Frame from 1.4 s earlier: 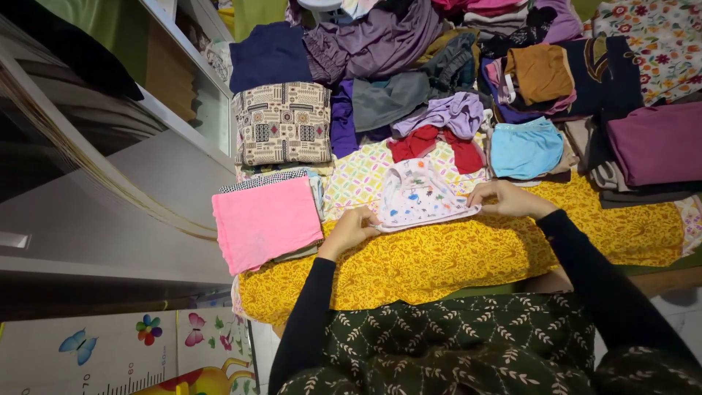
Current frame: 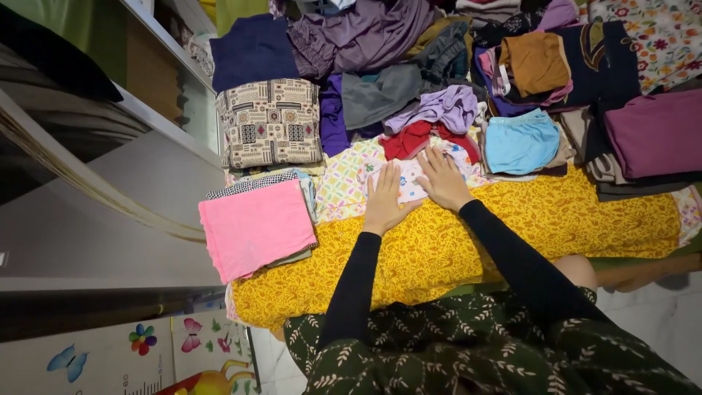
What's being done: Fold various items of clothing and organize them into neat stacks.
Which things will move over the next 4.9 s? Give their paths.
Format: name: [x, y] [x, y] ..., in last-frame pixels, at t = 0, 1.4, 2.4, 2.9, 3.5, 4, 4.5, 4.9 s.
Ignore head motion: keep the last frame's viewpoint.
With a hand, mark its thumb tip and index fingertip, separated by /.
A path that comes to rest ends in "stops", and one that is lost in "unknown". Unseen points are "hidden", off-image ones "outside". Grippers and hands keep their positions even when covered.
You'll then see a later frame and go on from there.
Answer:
white underwear with colorful print: [410, 181] [434, 177] [563, 141] [556, 151] [517, 157] stops
lavender bra top: [437, 110] [437, 110] [437, 110] [437, 110] [435, 116] [409, 106] [426, 137] [401, 178]
left hand: [420, 202]/[395, 164] [414, 196]/[407, 183] [392, 180]/[376, 158] [392, 177]/[377, 156] [393, 179]/[375, 157] [404, 142]/[381, 108] [335, 154]/[334, 133] [358, 154]/[333, 138]
right hand: [417, 179]/[419, 153] [446, 187]/[435, 160] [555, 147]/[603, 118] [494, 147]/[519, 123] [466, 96]/[461, 90] [431, 60]/[426, 45] [499, 67]/[493, 45] [456, 128]/[463, 117]

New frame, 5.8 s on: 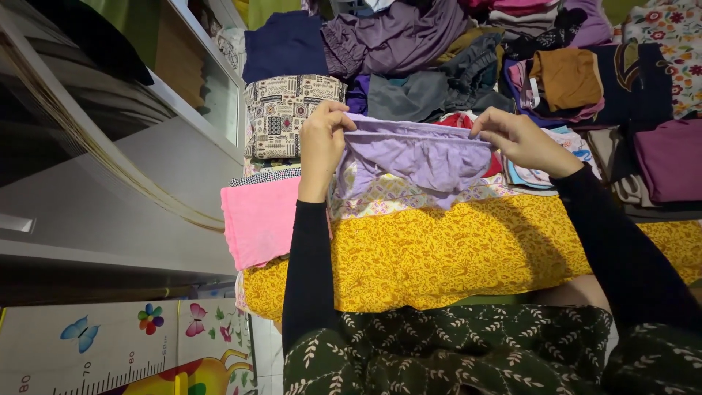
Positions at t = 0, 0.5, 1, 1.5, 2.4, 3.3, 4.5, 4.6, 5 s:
lavender bra top: [417, 157] [418, 157] [410, 174] [421, 181] [416, 194] [402, 190] [409, 186] stops
left hand: [339, 124]/[350, 126] [347, 123]/[359, 125] [411, 142]/[388, 104] [395, 175]/[430, 136] [394, 183]/[434, 161] [401, 148]/[400, 116] [367, 191]/[360, 187] [361, 188]/[356, 183] [360, 182]/[351, 172]
right hand: [483, 136]/[475, 136] [467, 172]/[484, 166] [450, 220]/[462, 206] [438, 172]/[452, 157] [430, 186]/[432, 171] [423, 205]/[395, 164] [432, 184]/[430, 169] stops

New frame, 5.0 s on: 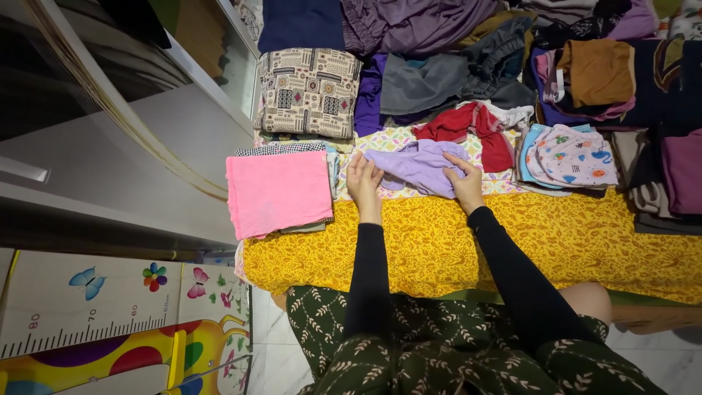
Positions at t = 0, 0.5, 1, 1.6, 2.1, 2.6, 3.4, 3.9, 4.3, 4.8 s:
lavender bra top: [420, 168] [424, 169] [419, 167] [429, 170] [448, 167] [402, 171] [409, 166] [413, 168] [596, 127] [586, 151]
left hand: [371, 163]/[362, 152] [368, 171]/[380, 145] [427, 188]/[432, 169] [441, 195]/[419, 156] [415, 187]/[404, 156] [376, 158]/[397, 158] [397, 159]/[382, 159] [388, 162]/[385, 168] [387, 159]/[380, 150] [391, 159]/[379, 140]
right hand: [443, 170]/[443, 154] [444, 169]/[445, 153] [445, 170]/[445, 153] [443, 171]/[447, 151] [478, 168]/[484, 140] [412, 157]/[414, 131] [436, 163]/[449, 154] [418, 161]/[410, 157] [583, 145]/[591, 129] [548, 174]/[551, 154]

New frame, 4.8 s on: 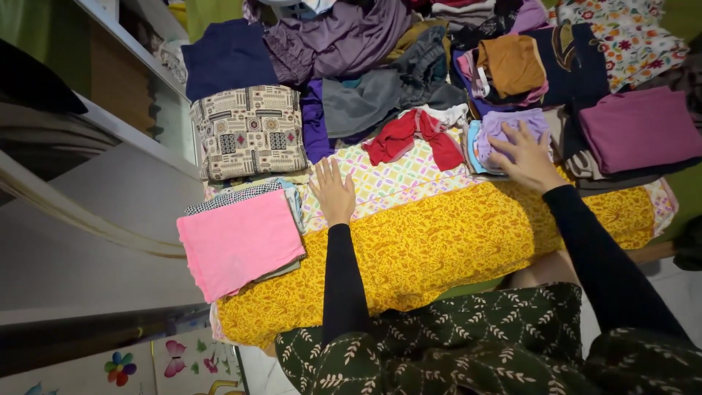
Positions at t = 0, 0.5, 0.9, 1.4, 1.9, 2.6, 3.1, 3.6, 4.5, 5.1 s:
lavender bra top: [513, 137] [510, 159] stops
red underwear: [412, 134] [403, 138] [409, 156] [387, 168] [367, 156] [390, 147] [415, 159] [408, 137] [389, 135] [401, 134]
left hand: [348, 175]/[332, 159] [365, 178]/[352, 157] [390, 155]/[386, 153] [363, 140]/[365, 144] [321, 138]/[316, 121] [356, 178]/[345, 138] [389, 182]/[392, 181] [310, 147]/[324, 132] [325, 182]/[324, 184] [324, 169]/[312, 158]
right hand: [492, 159]/[490, 140] [424, 163]/[421, 151] [430, 187]/[421, 186] [419, 146]/[421, 133] [437, 152]/[434, 138] [449, 110]/[424, 111] [448, 111]/[430, 109] [485, 97]/[465, 94] [468, 124]/[470, 122] [502, 72]/[499, 86]

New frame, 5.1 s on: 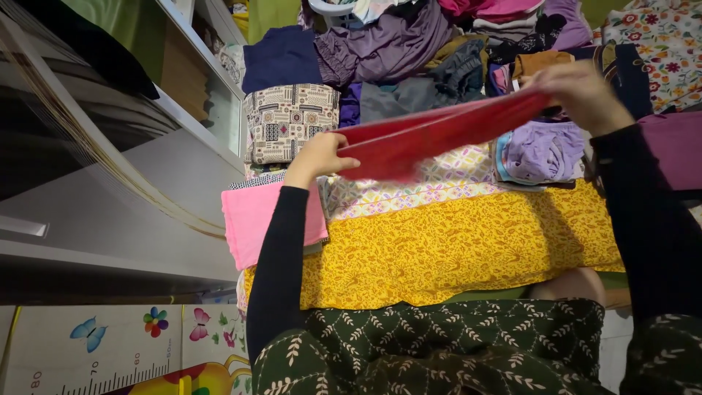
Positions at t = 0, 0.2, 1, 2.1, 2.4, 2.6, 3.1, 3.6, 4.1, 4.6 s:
red underwear: [433, 134] [463, 147] [435, 132] [413, 182] [410, 182] [412, 182] [410, 178] [394, 162] [408, 180] [417, 182]
left hand: [356, 165]/[345, 153] [357, 139]/[335, 150] [341, 154]/[334, 153] [408, 194]/[390, 168] [391, 196]/[363, 169] [389, 212]/[387, 181] [381, 201]/[380, 177] [360, 200]/[360, 167] [372, 198]/[370, 179] [392, 164]/[387, 166]
right hand: [543, 84]/[538, 98] [619, 46]/[610, 76] [513, 118]/[515, 113] [416, 196]/[418, 169] [444, 179]/[457, 151] [414, 203]/[430, 164] [413, 196]/[414, 161] [412, 154]/[396, 144] [439, 182]/[432, 171] [444, 185]/[442, 166]

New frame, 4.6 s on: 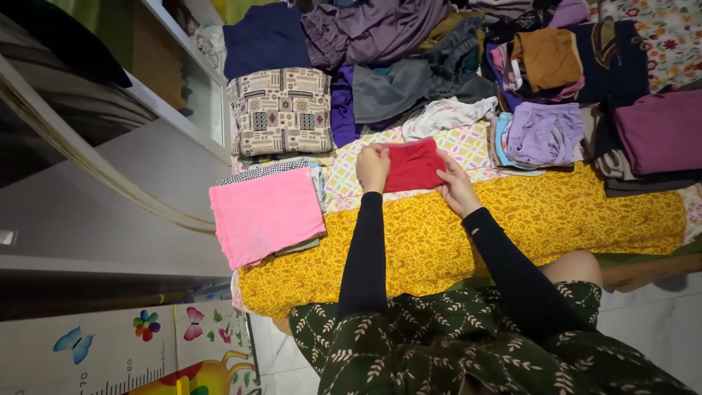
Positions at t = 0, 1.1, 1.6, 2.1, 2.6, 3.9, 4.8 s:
red underwear: [412, 166] [403, 165] [408, 165] [587, 82] [610, 87] [539, 132] [539, 132]
small white garment: [448, 116] [448, 116] [448, 116] [448, 116] [448, 116] [441, 114] [419, 151]
left hand: [387, 148]/[381, 150] [354, 186]/[357, 163] [364, 175]/[353, 159] [368, 174]/[353, 156] [367, 174]/[353, 156] [367, 171]/[352, 153] [416, 164]/[408, 156]
right hand: [439, 169]/[437, 149] [455, 153]/[430, 148] [441, 154]/[426, 150] [640, 73]/[612, 57] [683, 75]/[654, 65] [458, 110]/[460, 89] [427, 162]/[429, 154]

